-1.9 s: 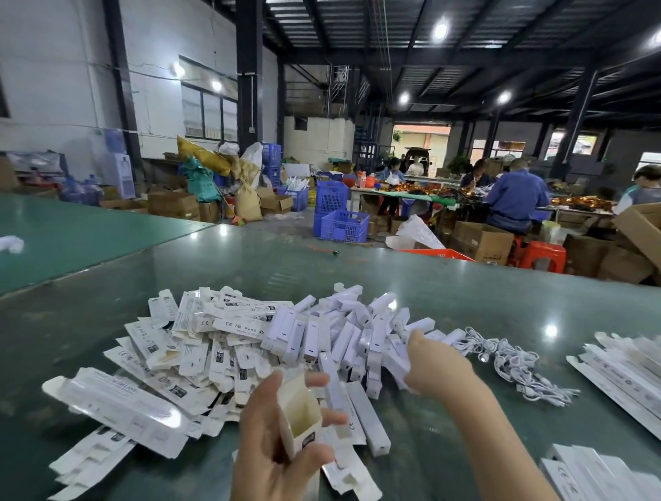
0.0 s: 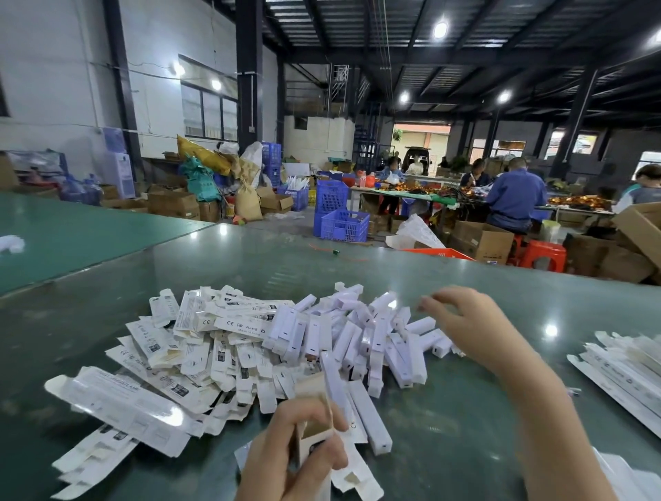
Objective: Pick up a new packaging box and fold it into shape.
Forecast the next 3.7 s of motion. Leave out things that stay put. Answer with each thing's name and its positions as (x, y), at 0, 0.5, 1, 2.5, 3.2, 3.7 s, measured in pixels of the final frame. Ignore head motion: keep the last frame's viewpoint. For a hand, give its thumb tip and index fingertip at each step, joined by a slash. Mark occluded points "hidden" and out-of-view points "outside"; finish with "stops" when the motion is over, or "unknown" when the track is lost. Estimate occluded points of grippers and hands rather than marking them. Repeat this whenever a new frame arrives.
white packaging box: (314, 444) (316, 439) (316, 437) (268, 423) (304, 442) (310, 441)
coiled white cable: hidden (515, 375) (490, 404) (306, 386) (318, 416) (303, 364)
left hand: (341, 434)/(333, 422) (346, 448)/(327, 424) (341, 451)/(324, 423) (313, 396)/(271, 387) (344, 470)/(320, 386) (363, 459)/(305, 417)
right hand: (421, 299)/(419, 318) (503, 390)/(506, 383) (483, 384)/(496, 390) (278, 384)/(267, 344) (339, 406)/(277, 404) (335, 337)/(295, 329)

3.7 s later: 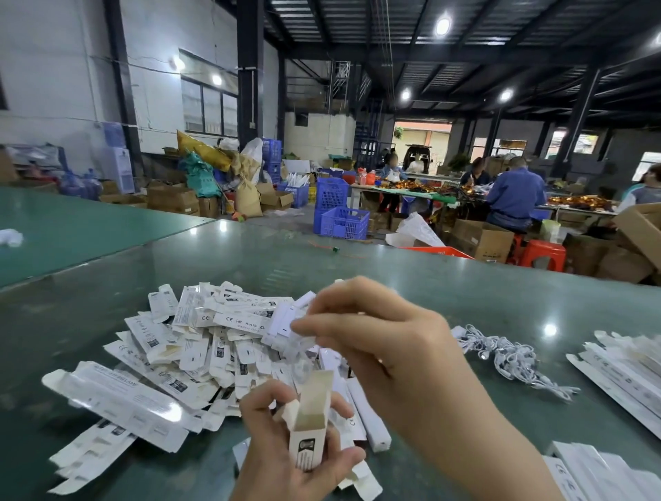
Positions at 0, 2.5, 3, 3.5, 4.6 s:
coiled white cable: (303, 362) (300, 414) (293, 415) hidden hidden
left hand: (362, 458)/(304, 415) (351, 466)/(296, 411) unknown
right hand: (335, 335)/(295, 327) (351, 411)/(286, 429) (309, 442)/(300, 406) (397, 371)/(320, 368) (323, 342)/(304, 348)

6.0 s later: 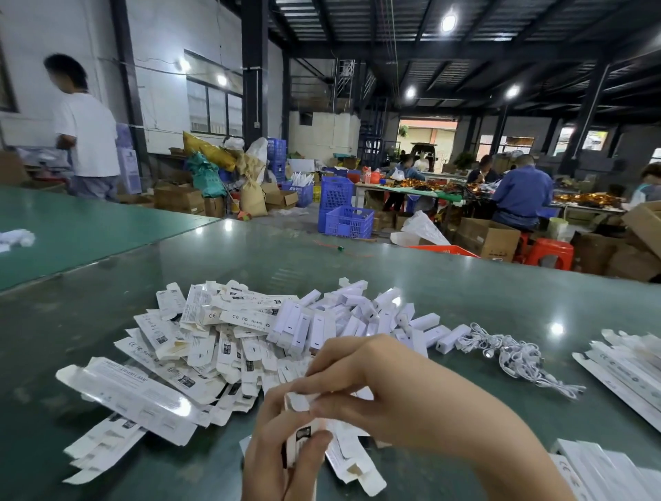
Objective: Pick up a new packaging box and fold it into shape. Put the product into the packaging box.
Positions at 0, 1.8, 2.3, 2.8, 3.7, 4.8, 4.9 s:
white packaging box: (299, 439) hidden hidden (567, 458) stops
white packaging box: (353, 457) (353, 457) (353, 457) (353, 457) (363, 437) (323, 376) (329, 381)
white stick lamp: (246, 446) (246, 446) (246, 446) (250, 433) (259, 409) stops

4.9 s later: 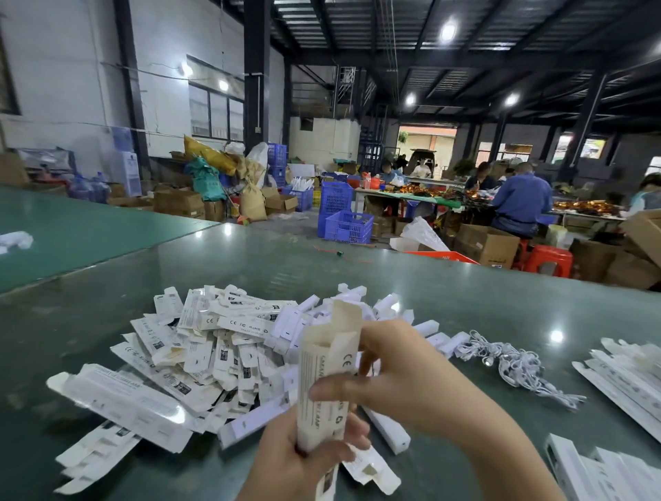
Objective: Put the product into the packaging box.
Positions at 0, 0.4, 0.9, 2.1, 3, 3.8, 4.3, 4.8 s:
white packaging box: (326, 393) (338, 397) (323, 375) (281, 392) (267, 398) (269, 417) (278, 422) (277, 421)
left hand: (358, 458)/(356, 425) (345, 424)/(364, 426) (332, 417)/(336, 389) (314, 410)/(269, 339) (310, 402)/(272, 363) (311, 406)/(293, 385) (309, 407)/(274, 365) (311, 400)/(279, 365)
right hand: (306, 387)/(310, 371) (321, 367)/(328, 366) (325, 326)/(361, 275) (362, 395)/(373, 381) (304, 365)/(290, 367) (281, 395)/(298, 347) (287, 365)/(269, 357) (290, 376)/(275, 364)

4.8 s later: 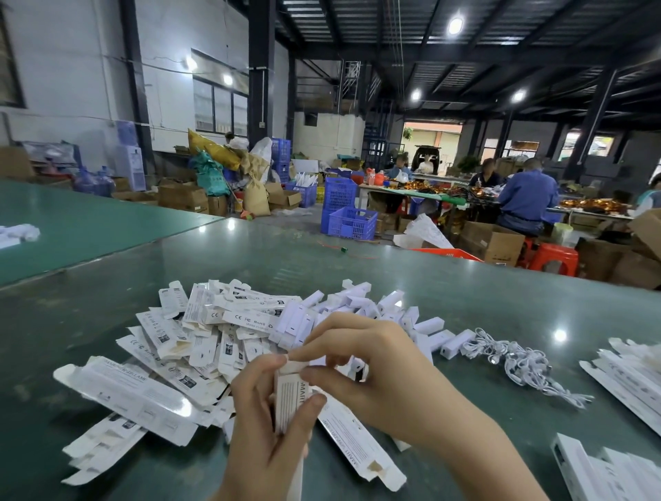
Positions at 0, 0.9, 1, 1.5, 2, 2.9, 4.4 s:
white packaging box: (291, 418) (298, 433) (316, 433) (316, 417) (326, 429) (331, 433) (347, 438)
white stick lamp: hidden (425, 357) (425, 357) (425, 357) (424, 348) (397, 289) (368, 339)
left hand: (319, 397)/(288, 361) (277, 360)/(313, 348) (294, 360)/(327, 358) (347, 419)/(335, 352) (362, 443)/(357, 400) (362, 437)/(322, 401) (369, 450)/(338, 394)
right hand: (299, 372)/(283, 360) (337, 397)/(249, 373) (356, 399)/(248, 397) (304, 454)/(317, 436) (435, 376)/(439, 358) (443, 248)/(414, 271) (329, 328)/(362, 284)

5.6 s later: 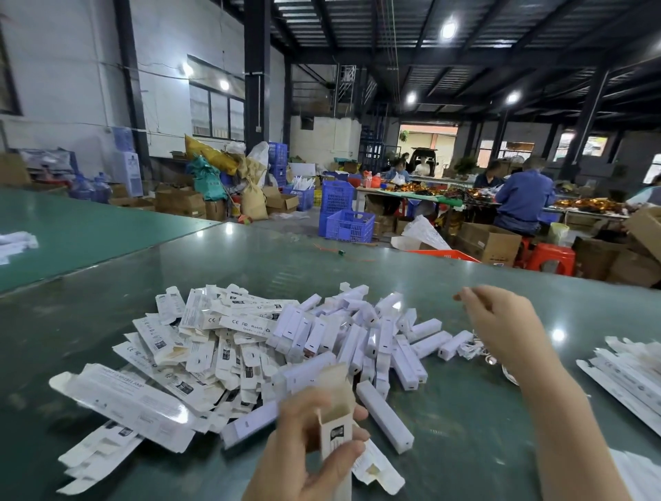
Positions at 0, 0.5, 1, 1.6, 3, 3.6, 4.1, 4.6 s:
coiled white cable: hidden hidden (506, 370) (458, 386) (323, 379) hidden hidden hidden
right hand: (466, 290)/(459, 307) (484, 376)/(510, 360) (486, 377)/(493, 379) (462, 398)/(450, 365) (308, 396)/(315, 378) (284, 412)/(297, 402) (339, 376)/(337, 373) (332, 377)/(324, 379)

